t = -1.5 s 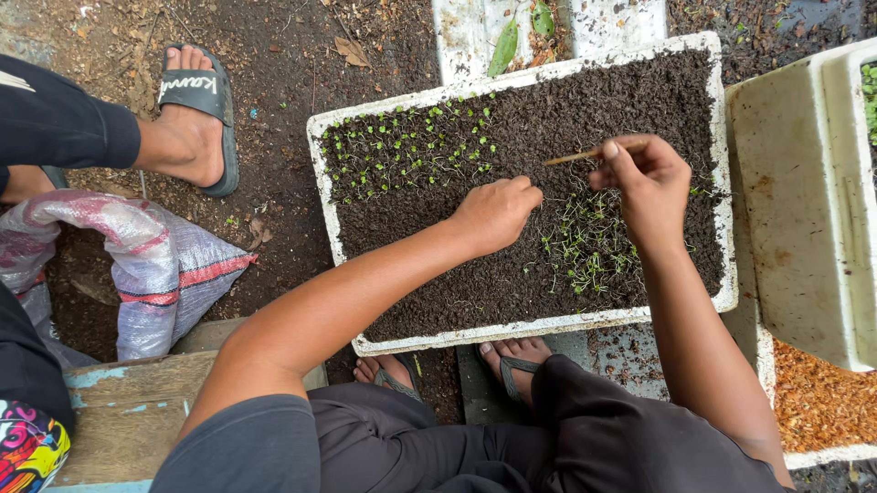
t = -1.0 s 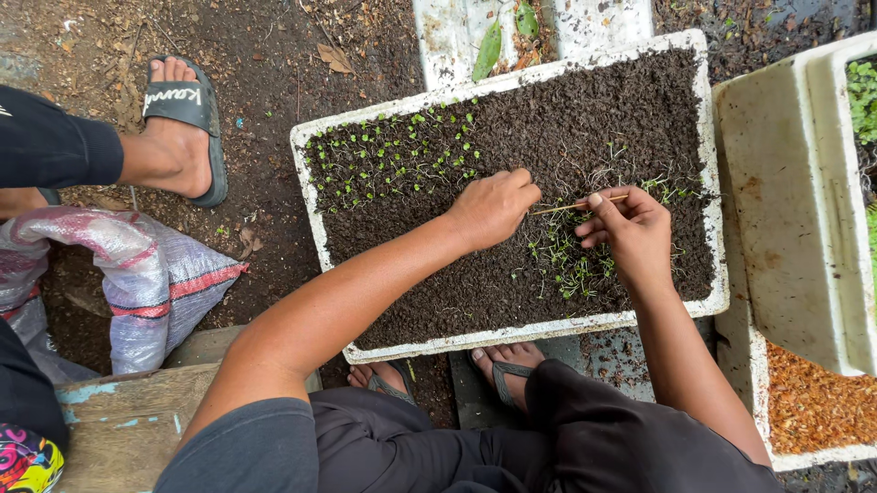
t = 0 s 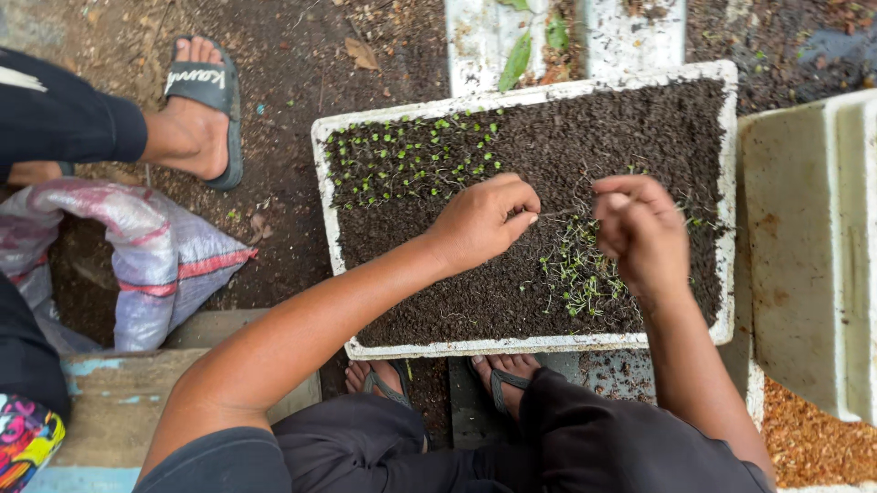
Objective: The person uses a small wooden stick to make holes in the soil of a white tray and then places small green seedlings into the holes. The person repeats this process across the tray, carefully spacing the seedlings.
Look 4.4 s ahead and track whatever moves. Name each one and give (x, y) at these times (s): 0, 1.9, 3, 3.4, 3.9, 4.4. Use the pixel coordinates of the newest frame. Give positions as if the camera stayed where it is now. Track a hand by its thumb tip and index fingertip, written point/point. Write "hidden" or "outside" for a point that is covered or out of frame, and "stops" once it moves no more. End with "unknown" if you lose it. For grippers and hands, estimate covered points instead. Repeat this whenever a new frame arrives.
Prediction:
thin wooden stick: hidden (435, 118) (366, 200) (368, 203) (361, 199) (360, 202)
small green seedling: (543, 214) (292, 205) (330, 213) (329, 216) (330, 210) (335, 212)
left hand: (528, 213)/(530, 213) (287, 203)/(297, 204) (329, 215)/(332, 215) (328, 208)/(332, 211) (331, 202)/(330, 211) (331, 200)/(330, 212)
right hand: (620, 196)/(607, 183) (423, 120)/(432, 142) (375, 196)/(379, 191) (376, 197)/(382, 191) (368, 197)/(372, 190) (369, 196)/(371, 189)

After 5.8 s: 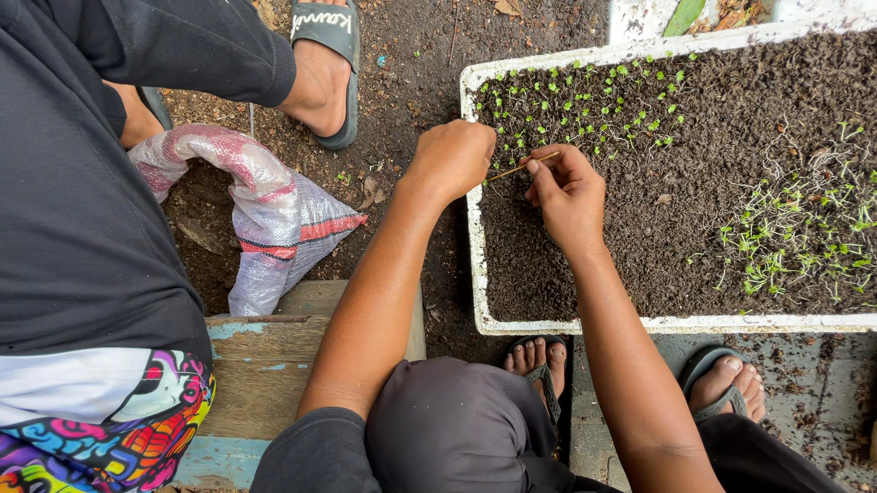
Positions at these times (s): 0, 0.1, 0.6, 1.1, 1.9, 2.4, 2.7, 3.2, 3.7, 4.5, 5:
thin wooden stick: (525, 166) (520, 167) (515, 168) (837, 222) (755, 233) (745, 227) (722, 225) (653, 219) (663, 222) (614, 183) (585, 160)
small green seedling: hidden hidden hidden hidden (720, 231) (714, 232) (681, 218) (600, 225) (611, 225) (500, 152) (491, 181)
left hand: (482, 153)/(484, 166) (484, 145)/(484, 156) (494, 128)/(478, 135) (523, 132)/(490, 146) (544, 155)/(526, 167) (548, 165)/(543, 164) (571, 183)/(584, 171) (591, 225)/(612, 201) (595, 237)/(616, 204) (490, 151)/(496, 147) (484, 173)/(492, 176)
right hand: (532, 162)/(531, 156) (529, 164)/(526, 159) (526, 165)/(526, 161) (804, 226)/(795, 218) (714, 246)/(718, 241) (708, 247)/(716, 244) (674, 236)/(680, 225) (601, 245)/(608, 220) (613, 244)/(620, 226) (628, 199)/(635, 181) (616, 134)/(585, 132)

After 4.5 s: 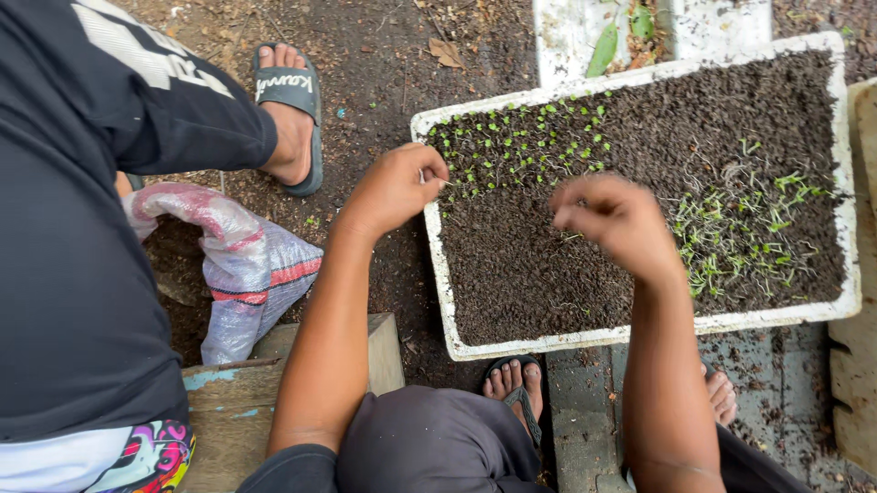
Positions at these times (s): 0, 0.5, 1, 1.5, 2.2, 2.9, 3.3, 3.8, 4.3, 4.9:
thin wooden stick: (553, 204) (527, 186) (488, 195) (490, 190) (485, 193) (563, 174) (675, 203) (689, 206) (702, 210) (641, 229)
small green seedling: (449, 185) (448, 211) (449, 207) (454, 201) (454, 203) (452, 203) hidden hidden hidden hidden
small green seedling: hidden hidden hidden hidden hidden hidden (575, 237) (601, 220) (628, 245) (591, 236)
left hand: (441, 184)/(446, 181) (441, 204)/(449, 206) (441, 199)/(442, 204) (444, 194)/(444, 204) (446, 188)/(449, 200) (457, 161)/(449, 170) (554, 224)/(555, 226) (582, 224)/(585, 231) (616, 238)/(624, 238) (590, 240)/(603, 225)
right hand: (567, 217)/(570, 201) (549, 161)/(524, 161) (492, 195)/(489, 187) (498, 188)/(496, 181) (488, 193)/(484, 187) (583, 168)/(578, 171) (699, 185)/(697, 188) (708, 190)/(709, 195) (689, 211)/(666, 192) (601, 249)/(601, 233)

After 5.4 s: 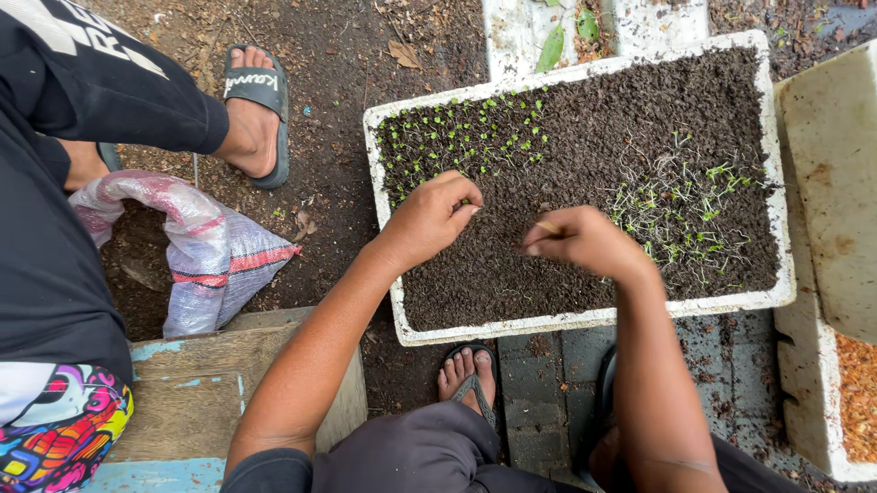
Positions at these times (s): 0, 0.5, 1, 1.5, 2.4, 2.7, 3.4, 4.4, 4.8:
thin wooden stick: (545, 227) (541, 174) (448, 173) (437, 174) (443, 175) (442, 176) (439, 184) (779, 224) (768, 222)
small green seedling: (477, 210) (384, 173) (418, 182) (417, 184) (416, 185) (416, 184) (413, 189) hidden hidden
left hand: (467, 204)/(478, 202) (374, 184)/(385, 161) (405, 184)/(420, 169) (409, 182)/(420, 169) (410, 183)/(419, 174) (409, 181)/(420, 173) (392, 157)/(397, 148) (599, 240)/(605, 240) (599, 221)/(598, 229)
right hand: (545, 230)/(536, 221) (562, 148)/(538, 140) (455, 168)/(457, 159) (439, 175)/(437, 168) (446, 171)/(446, 164) (445, 172)/(444, 166) (441, 185)/(438, 186) (798, 220)/(798, 223) (784, 218)/(785, 219)

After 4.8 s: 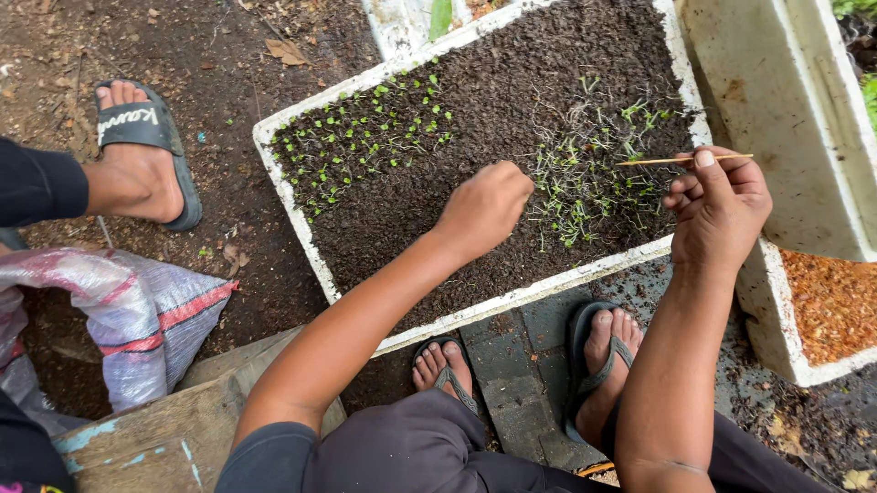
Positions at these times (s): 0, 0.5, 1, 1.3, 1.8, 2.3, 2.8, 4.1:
thin wooden stick: (685, 160) (486, 181) (412, 204) (415, 199) (431, 167) (380, 173) (372, 171) (362, 175)
small green seedling: (530, 192) (336, 186) (369, 212) (352, 207) (327, 197) (347, 195) (349, 192) (340, 190)
left hand: (521, 193)/(522, 201) (338, 194)/(328, 168) (365, 212)/(370, 204) (345, 206)/(352, 201) (326, 195)/(329, 187) (340, 195)/(347, 193) (340, 190)/(346, 190) (323, 174)/(327, 167)
right hand: (699, 153)/(701, 154) (495, 162)/(494, 159) (378, 214)/(377, 205) (393, 210)/(393, 205) (440, 139)/(417, 137) (386, 164)/(388, 155) (375, 161)/(374, 155) (364, 170)/(363, 166)

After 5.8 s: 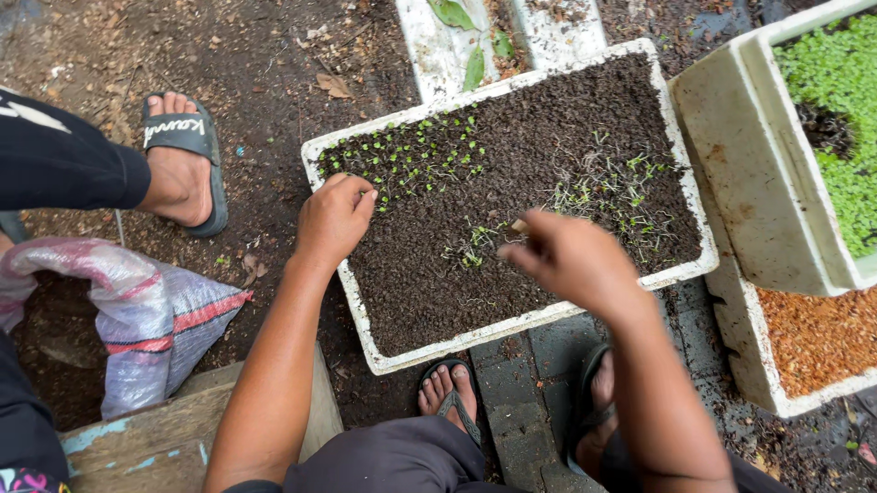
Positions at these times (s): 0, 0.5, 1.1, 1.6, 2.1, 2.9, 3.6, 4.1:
thin wooden stick: (521, 226) (560, 199) (605, 168) (483, 227) (489, 206) (427, 177) stops
small green seedling: hidden hidden (478, 224) (457, 250) (399, 245) (402, 230) (403, 199) (405, 195)
left hand: (371, 197)/(371, 193) (443, 229)/(453, 210) (457, 230)/(463, 231) (445, 245)/(450, 244) (392, 253)/(391, 247) (394, 228)/(396, 233) (386, 195)/(400, 203) (389, 194)/(402, 200)
right hand: (515, 254)/(516, 237) (694, 178)/(732, 157) (583, 198)/(585, 199) (464, 256)/(452, 243) (479, 231)/(478, 226) (431, 174)/(430, 168) (427, 173)/(424, 169) (423, 174)/(419, 169)

